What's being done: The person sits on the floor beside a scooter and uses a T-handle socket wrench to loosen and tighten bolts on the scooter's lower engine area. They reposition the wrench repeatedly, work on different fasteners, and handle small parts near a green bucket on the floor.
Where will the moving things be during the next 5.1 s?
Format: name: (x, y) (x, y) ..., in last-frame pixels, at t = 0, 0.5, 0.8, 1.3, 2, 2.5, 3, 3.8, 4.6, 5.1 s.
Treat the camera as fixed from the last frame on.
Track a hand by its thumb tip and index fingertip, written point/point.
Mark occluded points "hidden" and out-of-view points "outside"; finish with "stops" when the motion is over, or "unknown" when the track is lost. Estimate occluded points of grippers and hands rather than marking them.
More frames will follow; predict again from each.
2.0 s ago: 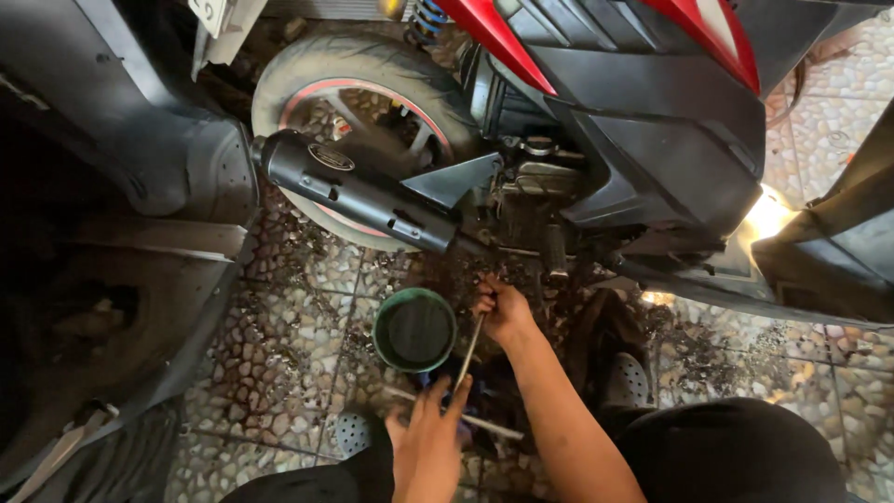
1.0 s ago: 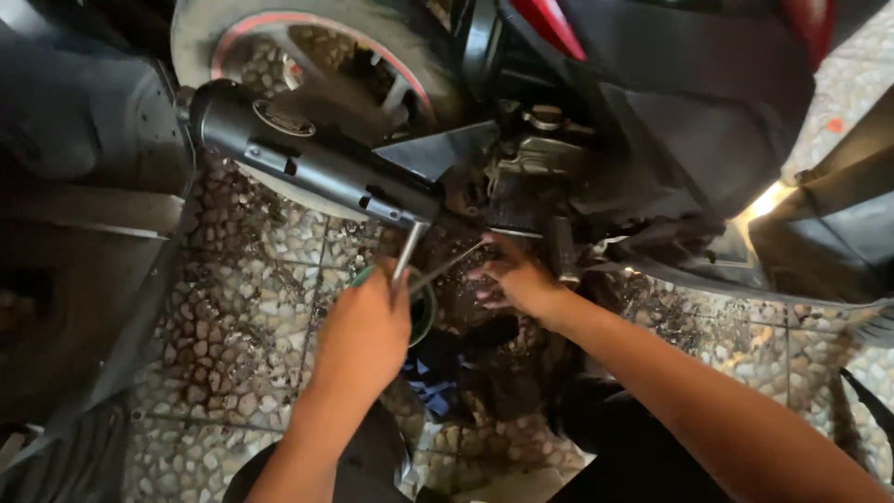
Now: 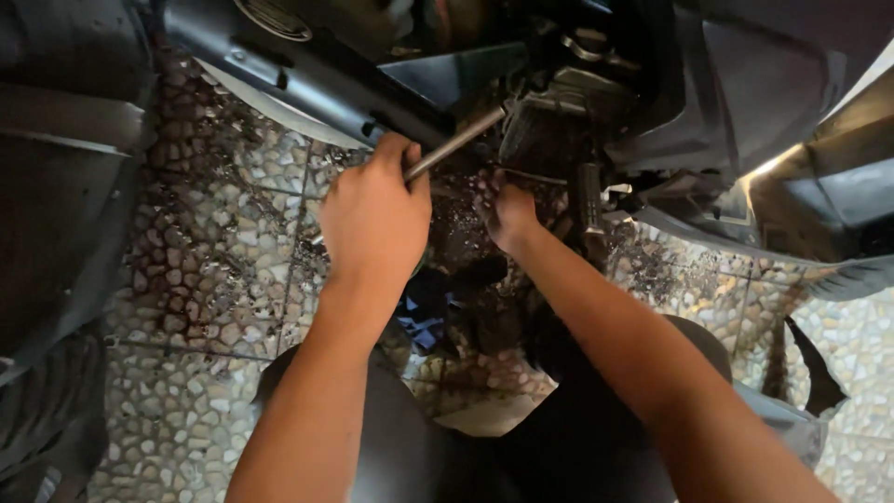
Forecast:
metal T-handle socket wrench: (418, 169) (397, 166) (399, 164) (480, 293) (479, 287) (479, 280) (487, 284) (484, 271) (501, 286) (494, 295)
left hand: (415, 153)/(406, 150) (394, 153)/(382, 154) (396, 153)/(383, 157) (459, 303)/(460, 299) (463, 383)/(473, 367) (465, 373)/(465, 368) (473, 364)/(472, 368) (466, 334)/(469, 336) (494, 353)/(495, 355) (486, 367)/(482, 363)
right hand: (498, 173)/(491, 175) (516, 168)/(507, 164) (512, 168)/(508, 171) (486, 188)/(478, 191) (499, 174)/(486, 165) (504, 166)/(490, 162) (513, 159)/(498, 160) (507, 172)/(497, 176) (509, 186)/(496, 189) (510, 187)/(496, 187)

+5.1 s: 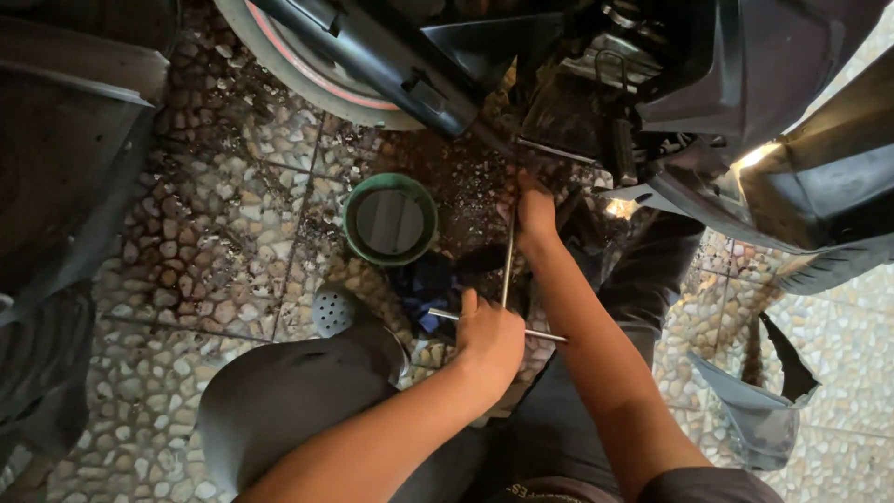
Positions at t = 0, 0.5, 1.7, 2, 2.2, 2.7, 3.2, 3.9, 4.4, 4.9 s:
metal T-handle socket wrench: (507, 265) (501, 264) (509, 268) (510, 269) (506, 270) (486, 267) (493, 260) (499, 267) (492, 269) (489, 258)
left hand: (503, 329)/(497, 327) (492, 328)/(484, 327) (508, 343)/(506, 335) (509, 338)/(509, 333) (514, 345)/(509, 337) (496, 268)/(449, 248) (482, 328)/(501, 274) (514, 357)/(550, 317) (482, 344)/(456, 325) (485, 347)/(480, 271)

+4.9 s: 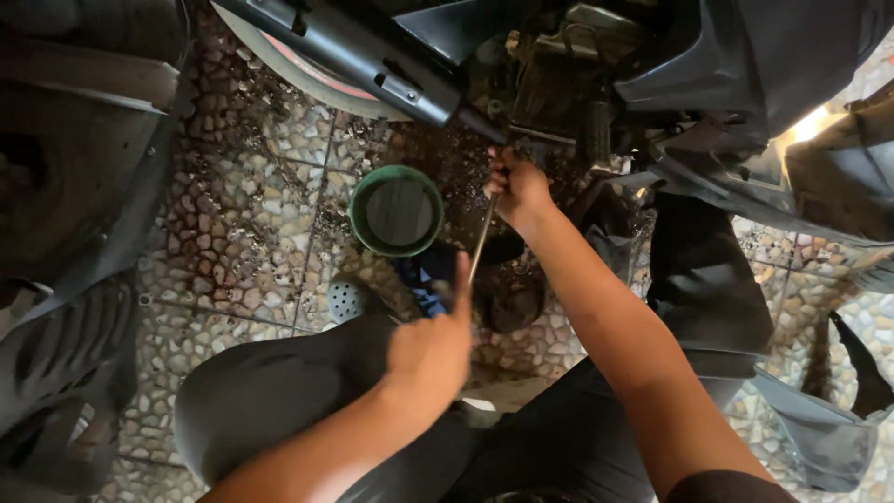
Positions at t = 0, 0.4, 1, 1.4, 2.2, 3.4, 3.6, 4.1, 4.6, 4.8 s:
metal T-handle socket wrench: (479, 247) (491, 260) (503, 260) (503, 254) (455, 251) (436, 243) (437, 243) (432, 239) (426, 236) (423, 235)
left hand: (463, 336)/(456, 259) (469, 337)/(443, 323) (475, 338)/(473, 332) (483, 334)/(497, 309) (498, 271)/(510, 338) (416, 288)/(438, 285) (418, 292)/(438, 291) (415, 287)/(436, 284) (408, 277)/(429, 276) (403, 277)/(426, 274)
right hand: (509, 148)/(493, 152) (507, 151)/(496, 156) (503, 154)/(489, 160) (509, 151)/(495, 156) (476, 184)/(465, 183) (487, 141)/(476, 132) (485, 135)/(479, 124) (477, 129)/(469, 118) stops

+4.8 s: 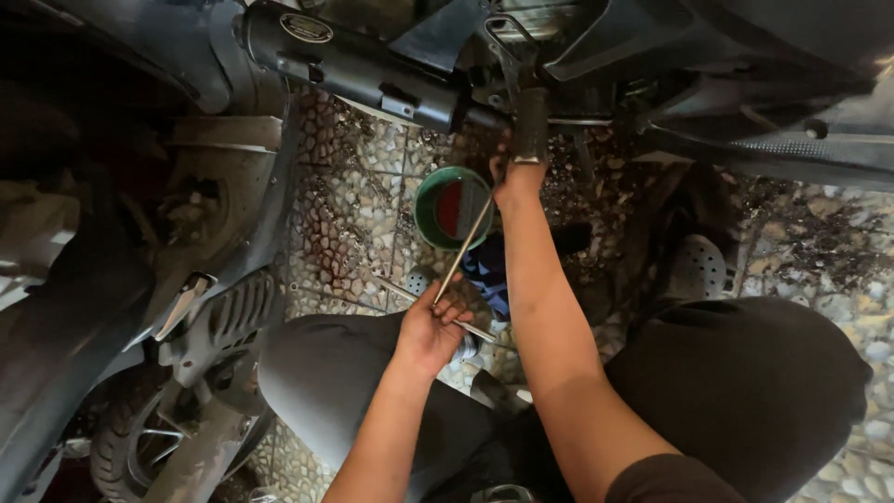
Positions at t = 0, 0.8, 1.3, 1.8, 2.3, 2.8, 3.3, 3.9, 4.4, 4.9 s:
metal T-handle socket wrench: (467, 243) (472, 231) (472, 235) (474, 237) (477, 248) (484, 244) (483, 249) (447, 233) (490, 255) (481, 254)
left hand: (438, 282)/(458, 279) (448, 275)/(462, 272) (443, 271)/(467, 269) (493, 335)/(496, 321) (434, 306)/(414, 253) (449, 308)/(494, 287) (458, 322)/(438, 286) (432, 289)/(465, 285) (472, 305)/(447, 253) (462, 307)/(434, 262)
right hand: (521, 132)/(519, 130) (515, 135)/(507, 118) (514, 136)/(502, 121) (511, 142)/(496, 133) (516, 145)/(509, 144) (522, 141)/(507, 130) (522, 147)/(511, 140) (499, 159)/(478, 156) (516, 151)/(505, 152) (520, 150)/(508, 150)

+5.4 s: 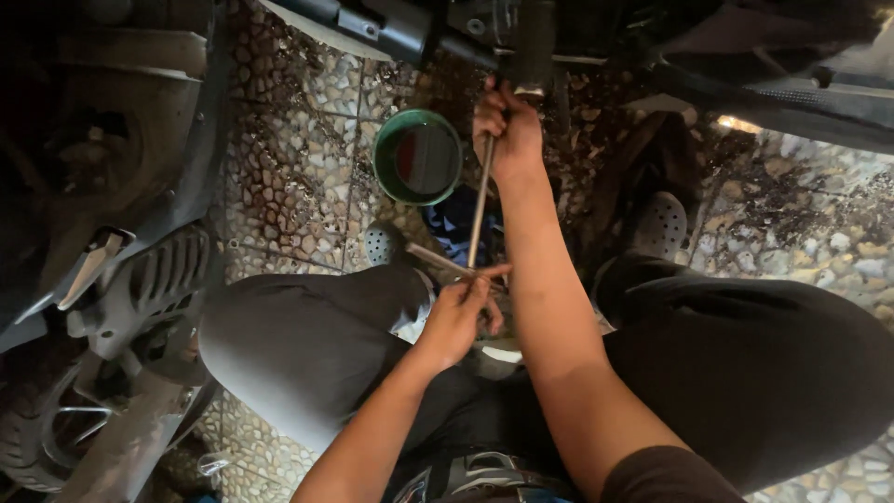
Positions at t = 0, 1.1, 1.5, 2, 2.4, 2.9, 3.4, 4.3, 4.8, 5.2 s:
metal T-handle socket wrench: (479, 212) (442, 211) (367, 202) (388, 174) (395, 157) (441, 148) (524, 192) (527, 185) (525, 186) (519, 187)
left hand: (484, 276)/(508, 271) (391, 235)/(414, 241) (347, 180)/(356, 201) (367, 161)/(375, 186) (408, 177)/(414, 211) (470, 231)/(452, 202) (452, 196)/(444, 191) (549, 121)/(560, 112) (550, 121)/(559, 124) (546, 129)/(551, 134)
right hand: (508, 81)/(493, 80) (499, 78)/(498, 77) (539, 71)/(521, 53) (523, 63)/(510, 54) (467, 110)/(456, 115) (467, 124)/(462, 99) (527, 230)/(527, 209) (501, 211)/(517, 173) (503, 205)/(513, 171) (495, 202)/(500, 172)

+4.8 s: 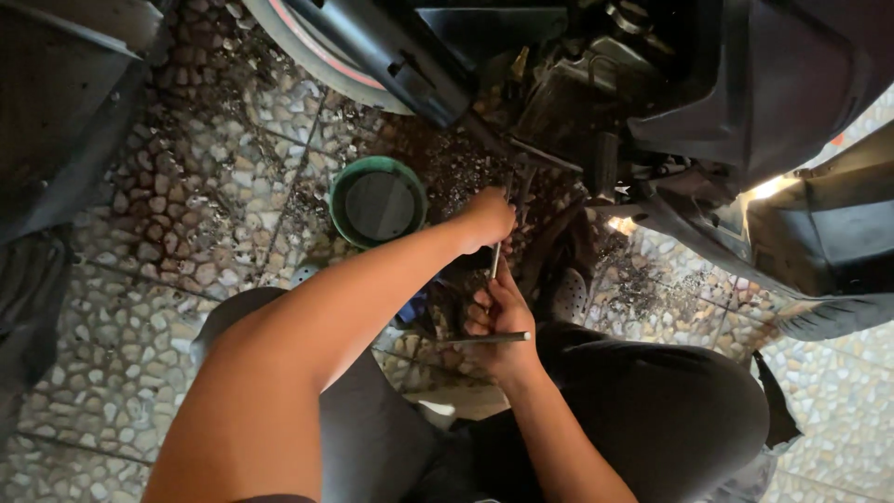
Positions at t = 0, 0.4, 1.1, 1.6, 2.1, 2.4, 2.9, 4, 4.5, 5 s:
metal T-handle socket wrench: (494, 263) (491, 263) (462, 269) (476, 270) (465, 274) (466, 267) (467, 265) (459, 271) (478, 264) (454, 270)
left hand: (515, 209)/(519, 212) (509, 214)/(509, 218) (497, 203)/(503, 203) (498, 201)/(502, 203) (499, 191)/(503, 199) (496, 192)/(502, 196) (493, 187)/(497, 187) (499, 185)/(502, 193) (501, 175)/(504, 177) (496, 180)/(497, 187)
right hand: (492, 283)/(496, 250) (489, 280)/(490, 252) (470, 318)/(463, 330) (474, 353)/(462, 347) (432, 353)/(476, 296) (391, 352)/(415, 298) (463, 335)/(494, 294) (393, 350)/(415, 289) (469, 339)/(469, 328) (383, 353)/(401, 290)

